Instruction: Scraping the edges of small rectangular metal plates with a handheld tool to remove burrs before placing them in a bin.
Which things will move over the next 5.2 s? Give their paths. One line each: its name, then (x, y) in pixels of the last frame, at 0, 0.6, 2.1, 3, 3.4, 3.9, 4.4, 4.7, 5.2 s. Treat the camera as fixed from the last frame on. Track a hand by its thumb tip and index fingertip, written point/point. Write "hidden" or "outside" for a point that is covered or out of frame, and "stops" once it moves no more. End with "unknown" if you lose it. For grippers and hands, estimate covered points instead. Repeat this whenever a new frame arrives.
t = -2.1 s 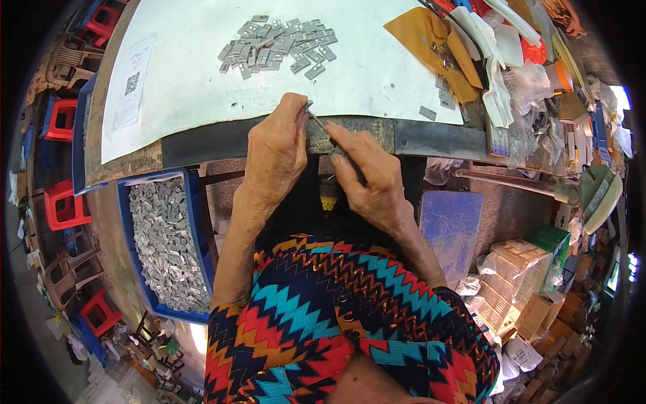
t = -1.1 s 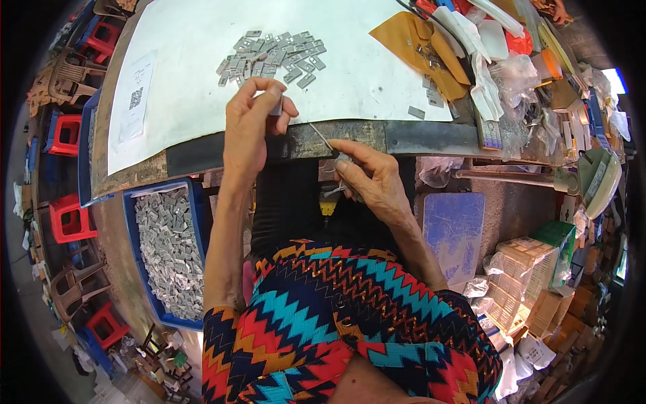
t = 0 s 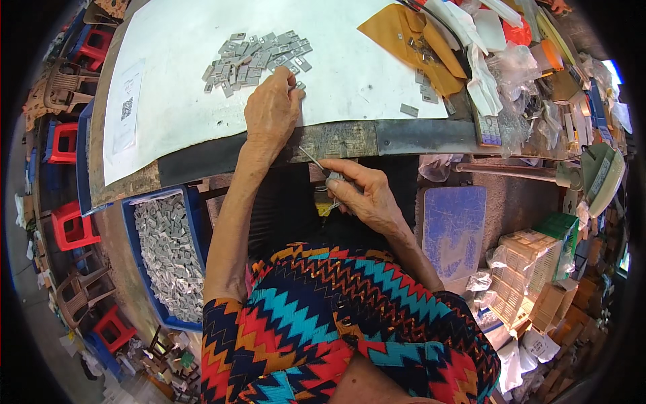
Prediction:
thin metal scraper with wrapped handle: (330, 174) (348, 151) (302, 155) (323, 156) (324, 168) (325, 175) (328, 176) (328, 176) (325, 166)
small rectangular metal plate: (300, 87) (289, 84) (278, 130) hidden hidden hidden hidden (239, 97) (257, 135)
small rectangular metal plate: (291, 68) (291, 68) (291, 68) (291, 68) (291, 68) (281, 82) (268, 84) (258, 90) (276, 129)
left hand: (298, 91)/(289, 88) (295, 89)/(282, 88) (277, 139)/(276, 131) (254, 106)/(265, 106) (262, 83)/(271, 77) (278, 82)/(271, 79) (276, 88)/(276, 86) (266, 89)/(260, 89) (284, 131)/(280, 116)
right hand: (331, 184)/(320, 163) (349, 164)/(341, 138) (313, 174)/(302, 147) (319, 168)/(313, 145) (324, 179)/(314, 159) (323, 184)/(313, 166) (327, 185)/(318, 165) (328, 183)/(318, 163) (325, 180)/(315, 151)

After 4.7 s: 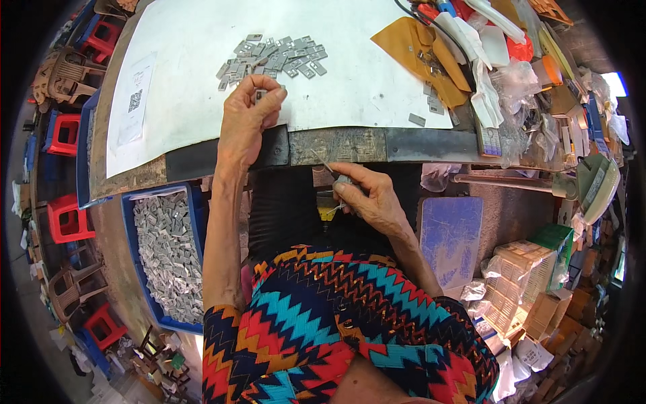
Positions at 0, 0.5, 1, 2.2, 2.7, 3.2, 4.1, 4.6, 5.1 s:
thin metal scraper with wrapped handle: (339, 179) (340, 168) (332, 172) (319, 172) (294, 197) (305, 193) (318, 192) (321, 191) (335, 163)
small rectangular metal plate: (259, 96) (276, 134) (280, 146) hidden hidden hidden hidden hidden hidden
small rectangular metal plate: (282, 90) (299, 128) (301, 141) (289, 140) hidden hidden hidden hidden hidden
handful of small metal plates: (256, 66) (256, 66) (256, 66) (256, 66) (256, 66) (256, 66) (264, 89) (266, 91) (266, 97)
left hand: (285, 90)/(279, 90) (303, 132)/(299, 118) (303, 145)/(301, 139) (290, 150)/(287, 144) (171, 206)/(168, 192) (170, 182)/(167, 165) (285, 98)/(291, 83) (286, 89)/(291, 83) (281, 101)/(286, 93)
right hand: (339, 186)/(330, 166) (339, 182)/(330, 154) (329, 187)/(326, 159) (319, 183)/(314, 159) (294, 208)/(283, 186) (304, 204)/(294, 184) (316, 202)/(310, 184) (320, 201)/(315, 182) (334, 179)/(327, 157)

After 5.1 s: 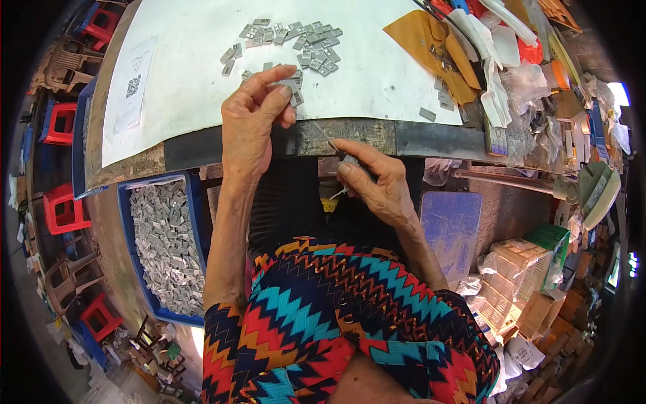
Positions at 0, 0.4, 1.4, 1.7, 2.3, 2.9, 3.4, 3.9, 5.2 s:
thin metal scraper with wrapped handle: (343, 156) (342, 154) (339, 159) (336, 162) (332, 165) (329, 161) (337, 163) (334, 177) (325, 183)
small rectangular metal plate: (284, 84) (311, 111) (304, 128) (303, 128) (301, 129) (305, 131) (258, 103) hidden hidden
left hand: (288, 89)/(294, 80) (304, 115)/(301, 112) (306, 134)/(311, 118) (303, 135)/(307, 119) (299, 138)/(299, 126) (305, 140)/(306, 129) (264, 108)/(270, 96) (234, 75)/(244, 75) (260, 76)/(259, 72)
right hand: (341, 172)/(334, 149) (339, 168)/(334, 144) (336, 175)/(331, 146) (332, 174)/(327, 144) (333, 177)/(328, 147) (332, 182)/(327, 148) (333, 173)/(329, 145) (332, 186)/(324, 161) (324, 193)/(316, 172)

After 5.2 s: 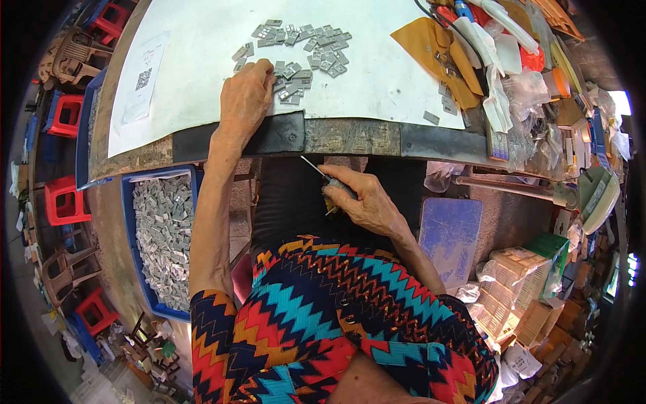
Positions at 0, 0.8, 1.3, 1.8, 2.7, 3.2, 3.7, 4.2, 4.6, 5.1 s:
thin metal scraper with wrapped handle: (330, 181) (350, 159) (345, 168) (345, 166) (332, 169) (332, 169) (332, 170) (332, 170) (328, 171) (310, 173)
small rectangular metal plate: hidden (301, 105) (313, 131) (327, 151) (299, 142) (300, 143) (301, 144) (303, 138) (307, 140) (284, 144)
left hand: (271, 75)/(270, 71) (300, 105)/(301, 100) (305, 122)/(318, 117) (321, 143)/(333, 141) (287, 132)/(307, 129) (288, 132)/(309, 130) (288, 135)/(311, 133) (301, 146)/(304, 129) (303, 149)/(308, 131) (281, 153)/(282, 138)
right hand: (329, 191)/(322, 170) (346, 171)/(342, 145) (341, 183)/(338, 153) (341, 182)/(339, 155) (329, 183)/(325, 153) (330, 181)/(324, 153) (330, 181)/(323, 153) (330, 180)/(323, 153) (329, 182)/(317, 153) (314, 185)/(297, 157)

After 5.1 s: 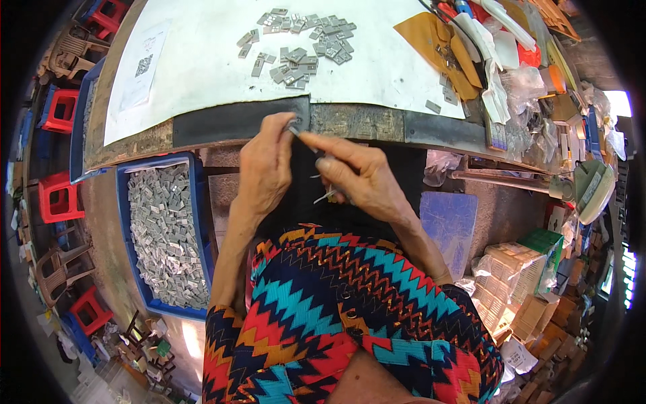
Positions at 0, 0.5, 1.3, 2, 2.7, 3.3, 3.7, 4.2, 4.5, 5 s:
thin metal scraper with wrapped handle: (319, 154) (332, 143) (336, 154) (352, 147) (346, 143) (337, 148) stops
small rectangular metal plate: hidden hidden hidden (296, 74) (282, 103) (308, 118) (308, 117) (307, 115) (311, 120) (313, 116)
left hand: (288, 134)/(291, 119) (143, 219)/(140, 206) (294, 80)/(294, 72) (297, 80)/(295, 72) (288, 108)/(293, 95) (305, 122)/(312, 118) (308, 123)/(312, 117) (302, 124)/(303, 109) (301, 131)/(306, 113) (305, 128)/(311, 110)
right hand: (323, 165)/(306, 138) (336, 154)/(321, 131) (336, 165)/(325, 148) (348, 156)/(339, 136) (343, 151)/(335, 129) (333, 163)/(328, 136) (335, 162)/(328, 137) (332, 157)/(322, 136) (334, 161)/(321, 136) (344, 151)/(323, 131)

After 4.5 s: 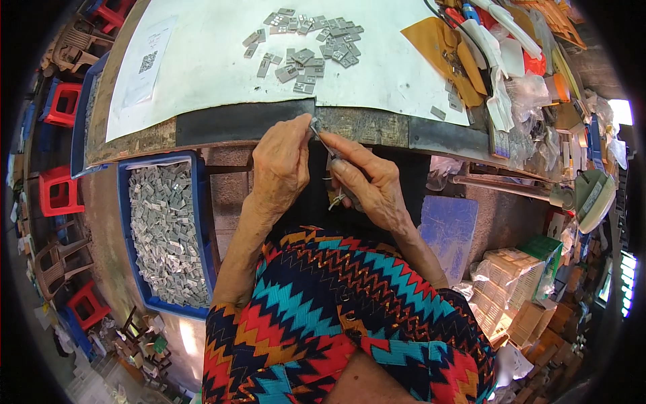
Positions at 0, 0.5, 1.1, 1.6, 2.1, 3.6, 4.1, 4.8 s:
thin metal scraper with wrapped handle: (335, 158) (339, 157) (337, 164) (339, 161) (344, 141) (334, 155) (330, 156) (326, 173)
small rectangular metal plate: hidden hidden hidden hidden (300, 98) (310, 123) (304, 125) hidden
left hand: (303, 135)/(309, 117) (308, 132)/(314, 114) (281, 67)/(281, 67) (288, 77)/(285, 69) (299, 102)/(299, 97) (304, 132)/(307, 122) (299, 134)/(301, 124) (146, 215)/(142, 204)
right hand: (336, 167)/(324, 141) (347, 156)/(326, 135) (340, 168)/(323, 151) (339, 166)/(324, 153) (340, 152)/(329, 126) (332, 168)/(326, 138) (328, 162)/(314, 140) (325, 182)/(313, 163)

